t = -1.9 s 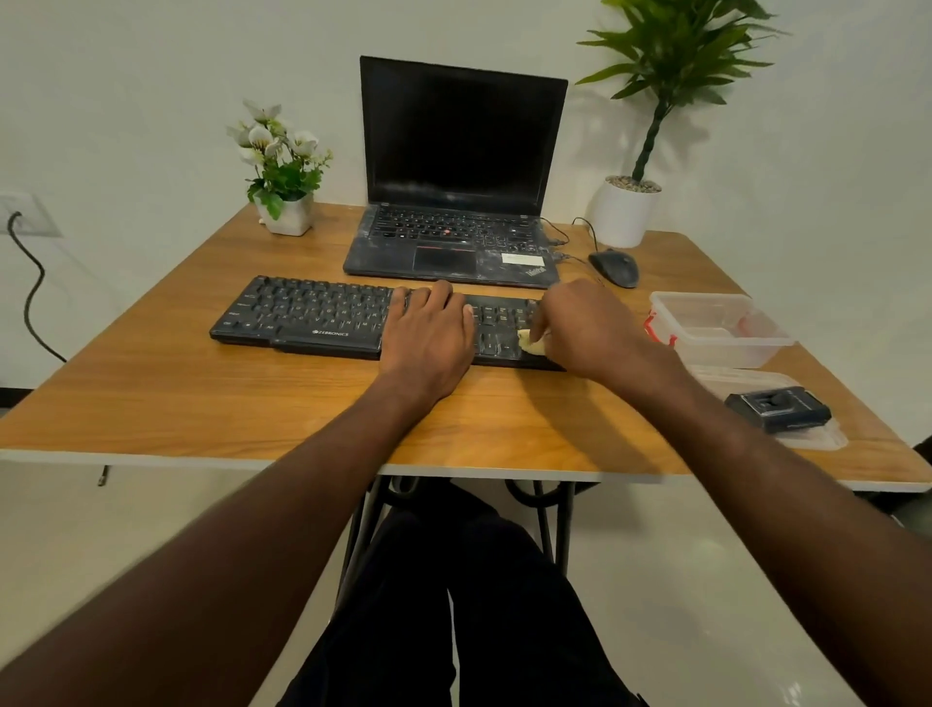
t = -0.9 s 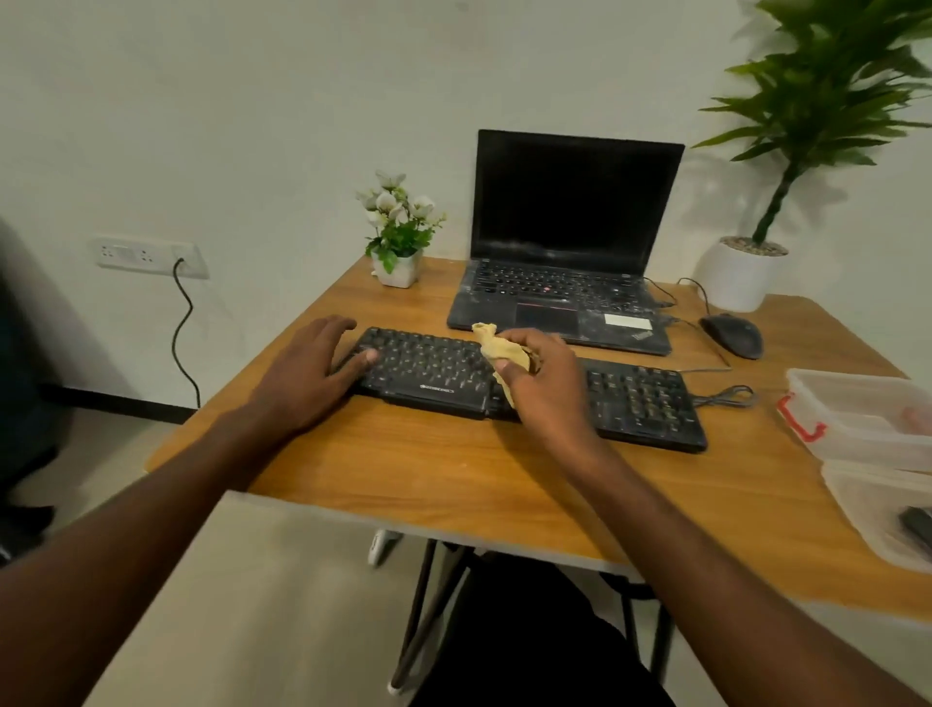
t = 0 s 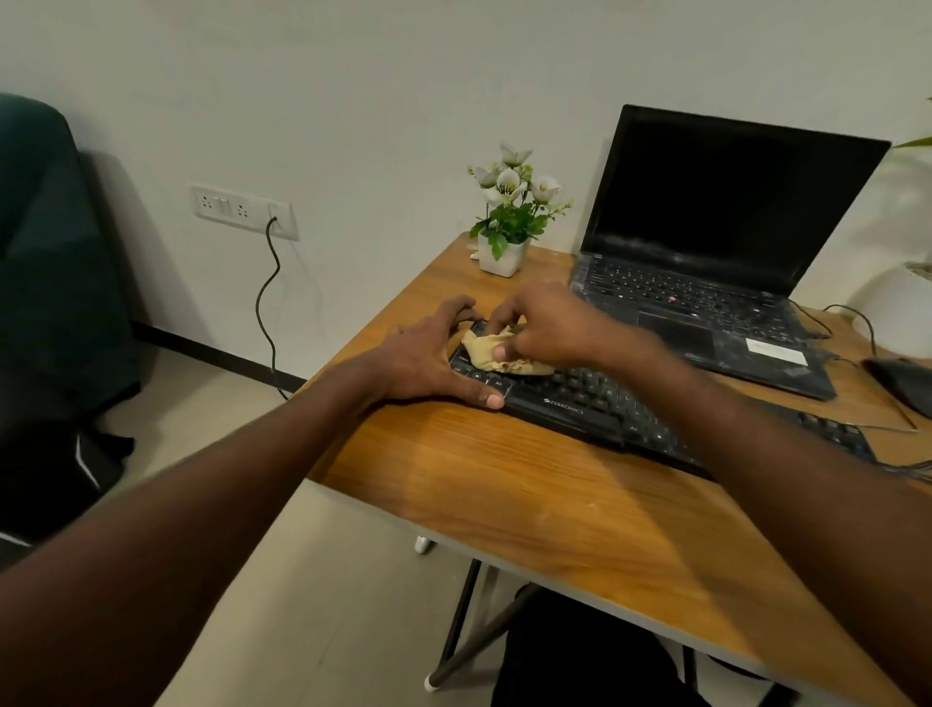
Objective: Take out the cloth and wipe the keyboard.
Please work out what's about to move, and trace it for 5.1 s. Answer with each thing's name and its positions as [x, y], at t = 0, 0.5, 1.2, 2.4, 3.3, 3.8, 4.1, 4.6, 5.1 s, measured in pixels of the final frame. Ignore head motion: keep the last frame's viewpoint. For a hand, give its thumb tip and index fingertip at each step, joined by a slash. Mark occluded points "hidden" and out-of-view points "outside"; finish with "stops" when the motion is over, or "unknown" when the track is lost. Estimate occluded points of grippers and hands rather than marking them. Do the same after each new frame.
yellow cleaning cloth: [492, 353] [481, 365] [464, 353] [559, 362] [563, 386] [556, 374] [578, 370] [571, 355] [605, 378]
black external keyboard: [633, 411] [635, 415] [652, 400] [641, 407] [644, 413] [651, 414] [650, 411] [653, 409] [645, 406]
left hand: [503, 401]/[476, 303] [503, 407]/[479, 303] [503, 408]/[477, 308] [504, 405]/[487, 323] [502, 404]/[483, 324] [505, 406]/[482, 329] [506, 404]/[481, 330] [503, 320]/[500, 293] [525, 342]/[529, 335]
right hand: [492, 353]/[483, 338] [489, 365]/[475, 354] [478, 372]/[462, 358] [555, 352]/[534, 341] [570, 390]/[545, 371] [566, 371]/[544, 352] [602, 388]/[572, 365] [578, 368]/[566, 336] [618, 389]/[596, 364]

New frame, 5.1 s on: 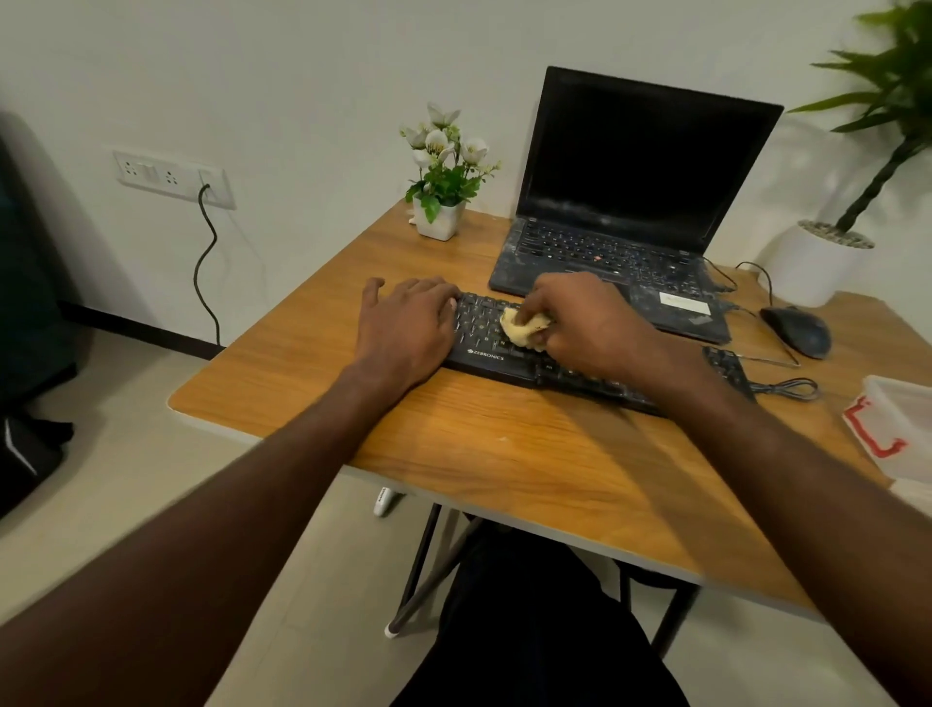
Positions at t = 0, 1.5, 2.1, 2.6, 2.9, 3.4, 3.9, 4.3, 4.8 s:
yellow cleaning cloth: [520, 327] [543, 319] [553, 351] [578, 364] [631, 322] [610, 350] [579, 345] [603, 340] [582, 354]
left hand: [449, 297]/[456, 292] [482, 319]/[486, 311] [478, 317]/[485, 311] [479, 319]/[486, 311] [493, 319]/[489, 309] [523, 341]/[531, 330] [564, 393]/[532, 328] stops
right hand: [531, 336]/[512, 314] [552, 334]/[548, 300] [576, 366]/[550, 344] [592, 375]/[577, 347] [636, 357]/[644, 308] [629, 378]/[620, 344] [597, 379]/[596, 312] [615, 368]/[619, 312] [603, 383]/[584, 336]

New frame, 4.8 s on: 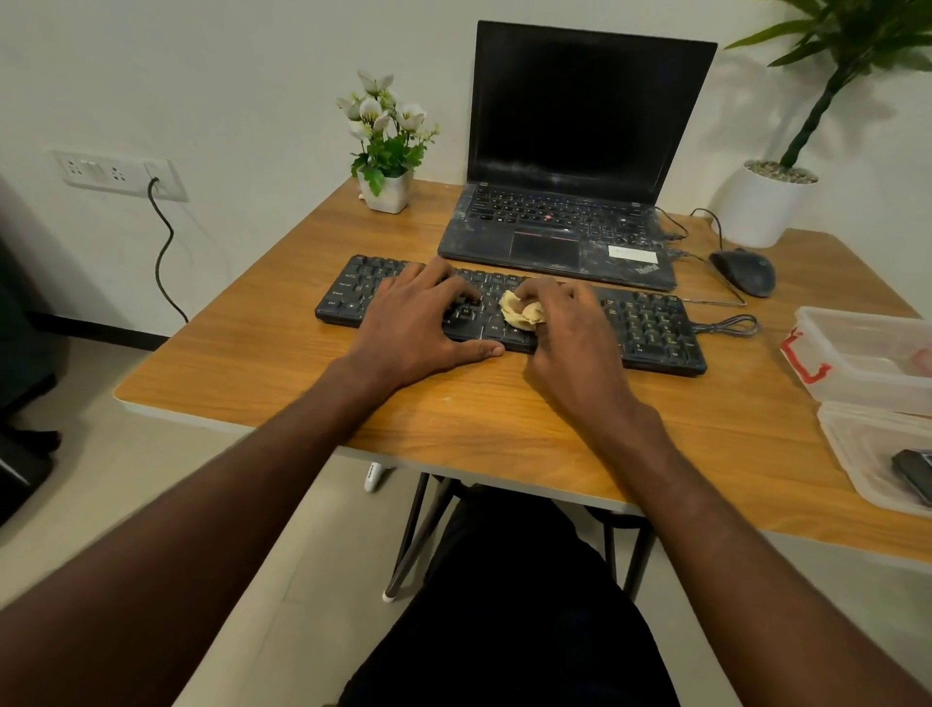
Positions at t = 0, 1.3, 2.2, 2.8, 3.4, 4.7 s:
yellow cleaning cloth: [520, 311] [541, 323] [587, 351] [452, 296] [330, 296] [348, 284]
black external keyboard: [498, 312] [503, 312] [503, 310] [511, 311] [508, 302] [521, 307]
left hand: [502, 346]/[477, 294] [500, 345]/[478, 295] [500, 345]/[479, 294] [354, 337]/[325, 236] [351, 325]/[355, 260] [357, 317]/[358, 259]
right hand: [543, 337]/[519, 293] [562, 350]/[542, 312] [600, 380]/[595, 352] [454, 286]/[446, 250] [332, 299]/[310, 283] [365, 297]/[340, 279]

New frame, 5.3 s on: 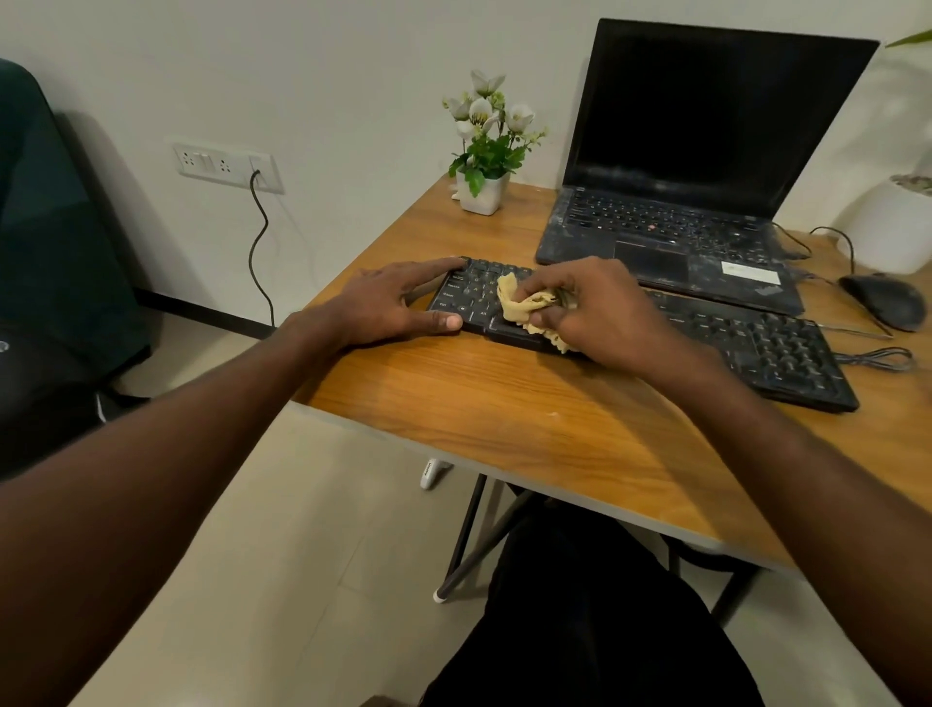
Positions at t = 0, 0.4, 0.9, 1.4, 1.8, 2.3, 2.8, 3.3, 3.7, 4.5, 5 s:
yellow cleaning cloth: [526, 306] [511, 323] [569, 316] [552, 307] [576, 338] [614, 321] [657, 360] [713, 335] [759, 380] [802, 350] [886, 372]
left hand: [461, 317]/[461, 257] [464, 318]/[461, 256] [463, 318]/[461, 257] [466, 318]/[464, 259] [515, 312]/[535, 283] [567, 312]/[569, 286] [562, 311]/[566, 286] [598, 328]/[570, 287] [607, 341]/[570, 287] [677, 338]/[658, 306] [678, 341]/[659, 305]
right hand: [532, 318]/[515, 289] [516, 330]/[495, 314] [570, 322]/[554, 311] [559, 307]/[542, 295] [599, 352]/[579, 331] [634, 338]/[610, 314] [684, 384]/[654, 364] [721, 354]/[711, 322] [769, 383]/[752, 373] [820, 388]/[799, 341] [887, 392]/[906, 359]

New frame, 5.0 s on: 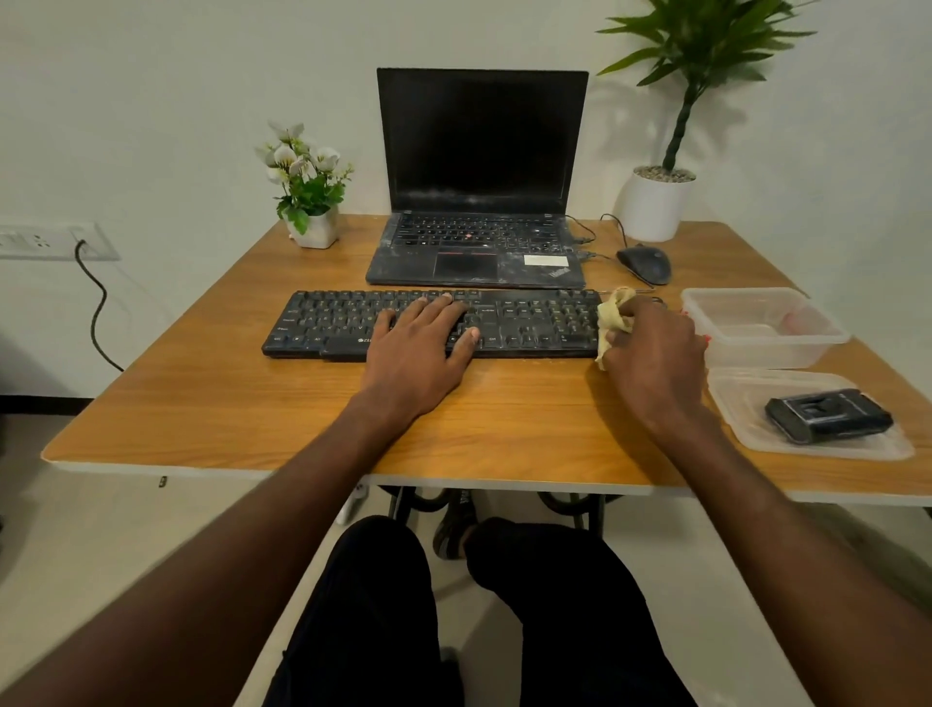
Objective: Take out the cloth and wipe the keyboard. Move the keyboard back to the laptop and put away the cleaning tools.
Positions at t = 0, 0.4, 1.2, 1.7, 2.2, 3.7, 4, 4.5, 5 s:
yellow cleaning cloth: [613, 319] [624, 320] [771, 329] [784, 361] stops
black external keyboard: [454, 322] [454, 322] [436, 324] [436, 324] [442, 323] [480, 215] stops
left hand: [473, 328]/[462, 301] [476, 329]/[463, 301] [738, 336]/[722, 298] [763, 360]/[748, 335] [483, 302]/[474, 287] [400, 207]/[356, 197] [400, 214]/[364, 211] [457, 225]/[440, 193] [697, 324]/[698, 347]
right hand: [623, 334]/[630, 306] [638, 348]/[639, 331] [794, 320]/[802, 299] [822, 351]/[829, 325] [602, 299]/[596, 292] [589, 208]/[591, 214] [579, 211]/[591, 220] [539, 219]/[548, 205] [797, 262]/[772, 242]

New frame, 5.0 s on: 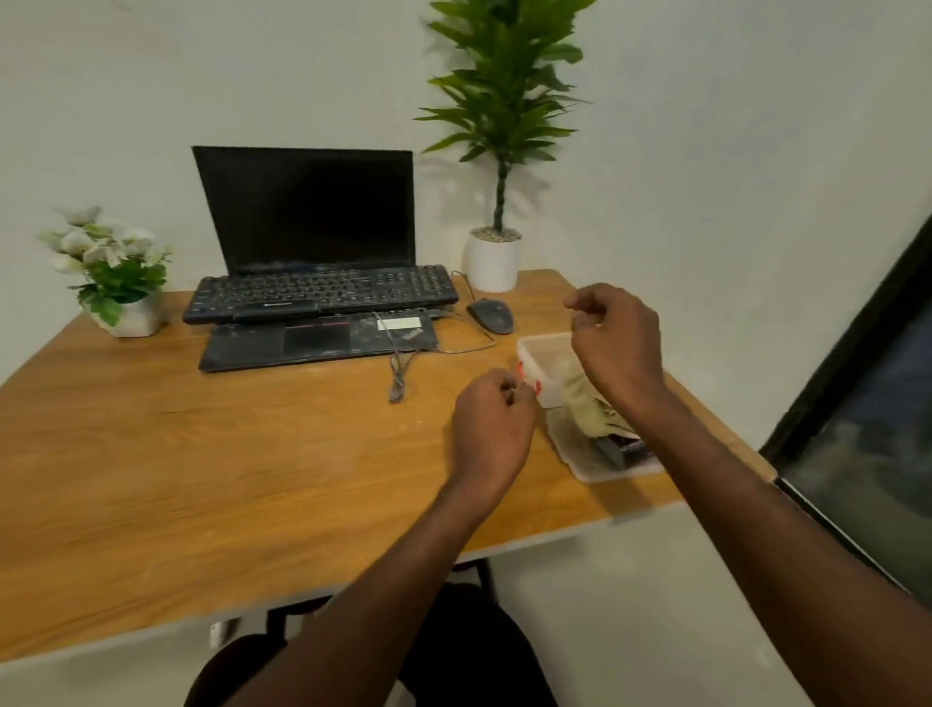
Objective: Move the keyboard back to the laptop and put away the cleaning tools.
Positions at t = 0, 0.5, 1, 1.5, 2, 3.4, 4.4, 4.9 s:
yellow cleaning cloth: [590, 404] [601, 398] [601, 339] [600, 315] [594, 308] [578, 377] stops
small black cleaning kit case: [626, 449] [626, 449] [626, 449] [626, 449] [626, 449] [626, 449] [624, 435] [617, 409]
left hand: [523, 379]/[528, 399] [595, 398]/[585, 417] [579, 335]/[573, 329] [577, 317]/[566, 286] [563, 295]/[590, 272] [575, 367]/[561, 362] [532, 389]/[537, 388] [525, 369]/[533, 353]
right hand: [586, 319]/[567, 303] [592, 390]/[609, 372] [631, 331]/[626, 313] [615, 319]/[617, 271] [615, 316]/[605, 274] [610, 349]/[606, 352] [647, 462]/[621, 414] [632, 427]/[623, 400]

